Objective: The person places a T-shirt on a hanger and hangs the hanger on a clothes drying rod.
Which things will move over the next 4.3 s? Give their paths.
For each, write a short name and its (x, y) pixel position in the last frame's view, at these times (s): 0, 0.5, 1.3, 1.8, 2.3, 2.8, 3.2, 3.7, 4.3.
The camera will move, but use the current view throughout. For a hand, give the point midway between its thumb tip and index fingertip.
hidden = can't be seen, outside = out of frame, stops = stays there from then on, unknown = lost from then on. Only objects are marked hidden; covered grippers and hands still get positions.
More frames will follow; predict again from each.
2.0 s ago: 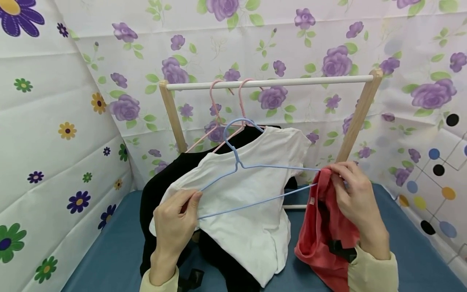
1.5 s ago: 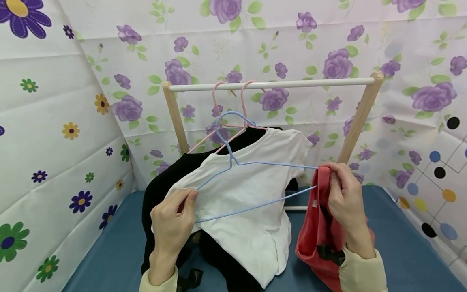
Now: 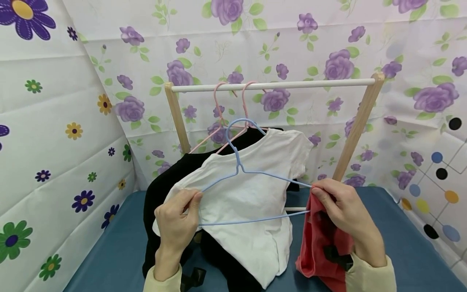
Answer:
blue wire hanger: (241, 182) (252, 186) (268, 191) (270, 193) (278, 195) (284, 197) (292, 196) (309, 191) (314, 190)
left hand: (201, 193) (210, 196) (223, 201) (226, 201) (233, 204) (240, 207) (245, 206) (276, 236) (286, 250)
right hand: (305, 191) (296, 193) (287, 194) (282, 195) (278, 198) (281, 202) (290, 199) (308, 194) (315, 194)

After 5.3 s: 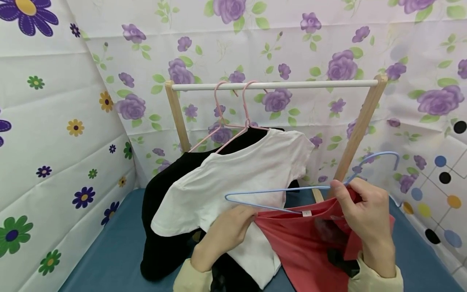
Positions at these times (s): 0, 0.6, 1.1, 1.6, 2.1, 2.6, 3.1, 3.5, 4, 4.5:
blue wire hanger: (336, 189) (335, 189) (335, 189) (331, 190) (323, 190) (314, 188) (307, 187) (296, 189) (283, 193) (282, 193)
coral red printed T-shirt: (315, 242) (305, 236) (301, 232) (300, 231) (302, 231) (299, 231) (298, 232) (291, 232) (285, 234) (286, 233)
left hand: (254, 215) (235, 207) (228, 203) (227, 200) (234, 200) (236, 196) (246, 193) (249, 190) stops
right hand: (335, 194) (337, 194) (334, 194) (331, 195) (318, 195) (308, 192) (299, 193) (290, 194) (277, 198) (282, 195)

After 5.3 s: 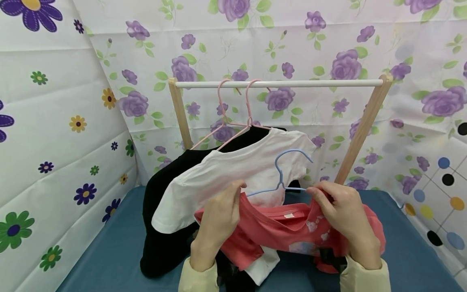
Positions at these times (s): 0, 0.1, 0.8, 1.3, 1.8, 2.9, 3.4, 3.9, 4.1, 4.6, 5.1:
blue wire hanger: (281, 188) (280, 188) (295, 181) (286, 177) (273, 171) (271, 167) (264, 162) (258, 159) (257, 159) (259, 159) (260, 153)
coral red printed T-shirt: (292, 231) (292, 231) (288, 227) (282, 226) (278, 222) (278, 220) (274, 218) (270, 216) stops
left hand: (241, 188) (239, 187) (239, 193) (229, 192) (219, 190) (216, 189) (212, 187) (207, 186) (206, 185) (207, 186) (210, 183)
right hand: (303, 193) (305, 193) (327, 186) (319, 188) (332, 187) (350, 181) (352, 179) (344, 171) (342, 168) (337, 172) (336, 172)

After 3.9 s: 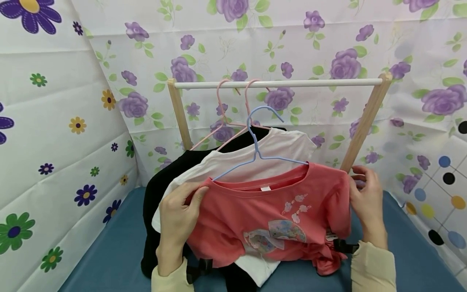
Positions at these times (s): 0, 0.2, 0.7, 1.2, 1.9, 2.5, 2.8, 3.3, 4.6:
blue wire hanger: (258, 159) (257, 159) (259, 159) (260, 153) (263, 135) (270, 118) (273, 117) (274, 122) (275, 127)
coral red printed T-shirt: (270, 216) (269, 215) (270, 216) (270, 212) (274, 200) (278, 190) (280, 190) (279, 193) (275, 194)
left hand: (207, 186) (206, 186) (207, 186) (209, 183) (216, 167) (225, 150) (228, 148) (229, 151) unknown
right hand: (344, 170) (342, 167) (337, 171) stops

